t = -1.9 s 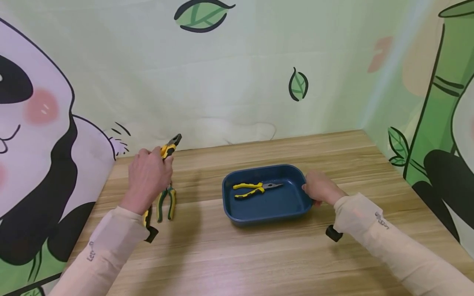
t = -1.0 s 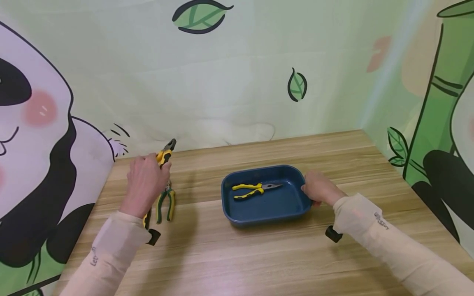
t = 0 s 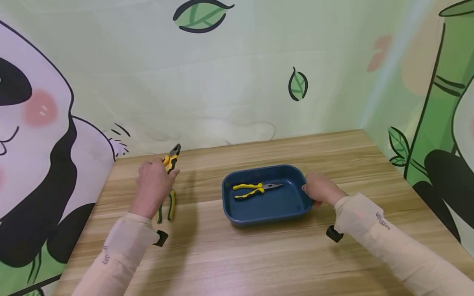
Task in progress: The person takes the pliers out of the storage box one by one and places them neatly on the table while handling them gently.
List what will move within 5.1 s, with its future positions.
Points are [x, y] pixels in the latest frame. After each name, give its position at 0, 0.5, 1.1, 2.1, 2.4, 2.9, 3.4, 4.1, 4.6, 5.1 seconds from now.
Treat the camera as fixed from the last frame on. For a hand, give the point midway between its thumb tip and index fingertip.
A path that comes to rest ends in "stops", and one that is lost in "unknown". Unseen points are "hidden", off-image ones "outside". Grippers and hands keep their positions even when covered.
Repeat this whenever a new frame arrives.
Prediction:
yellow and black combination pliers: [168, 164] [173, 170] [179, 175] [185, 180] [186, 181] [188, 181] [189, 180] [190, 181] stops
left hand: [173, 168] [178, 173] [182, 179] [187, 185] [188, 184] [190, 183] [193, 188] [193, 191] stops

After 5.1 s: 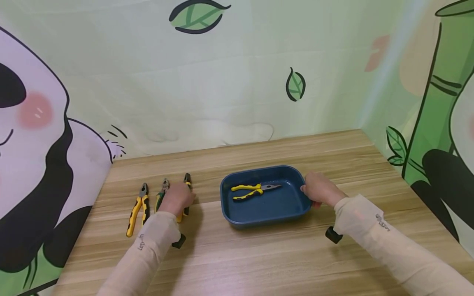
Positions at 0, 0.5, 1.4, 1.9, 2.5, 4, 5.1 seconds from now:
yellow and black combination pliers: [188, 186] [190, 188] [193, 191] [190, 200] stops
left hand: [192, 194] [192, 195] [194, 197] [195, 195] [194, 185] [180, 161] [174, 141]

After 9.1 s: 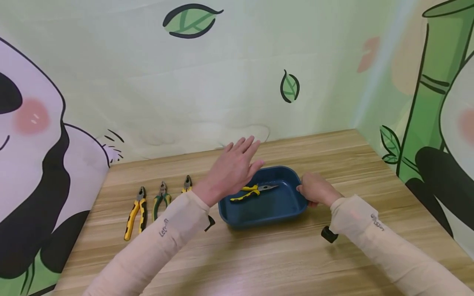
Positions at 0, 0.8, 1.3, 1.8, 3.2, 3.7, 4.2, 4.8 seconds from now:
left hand: [257, 152] [261, 155] [257, 169] [253, 179] [244, 190] [246, 189] [247, 189] [247, 194]

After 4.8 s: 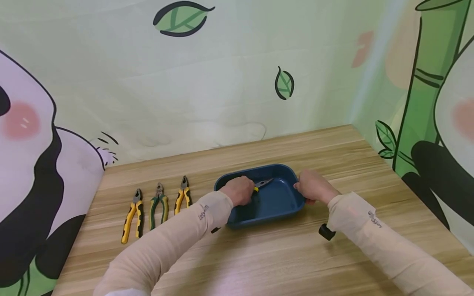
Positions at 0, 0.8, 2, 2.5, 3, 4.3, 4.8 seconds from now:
yellow needle-nose pliers: [255, 189] [256, 188] [256, 185] [254, 188] [254, 189] [249, 179] [252, 167]
left hand: [244, 193] [247, 192] [255, 183] [259, 182] [259, 183] [254, 174] [253, 165]

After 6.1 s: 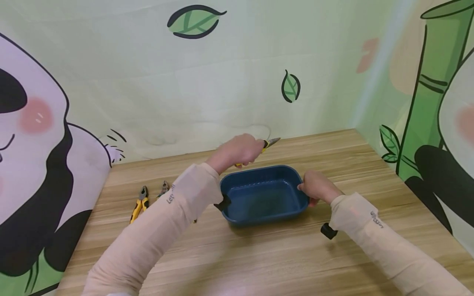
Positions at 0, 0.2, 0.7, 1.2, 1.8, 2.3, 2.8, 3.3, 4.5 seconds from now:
yellow needle-nose pliers: [258, 151] [257, 148] [254, 140] [251, 138] [246, 142] [233, 146] [219, 147] [199, 147] [165, 150]
left hand: [253, 152] [251, 149] [246, 144] [246, 148] [242, 151] [229, 153] [216, 154] [198, 154] [167, 158]

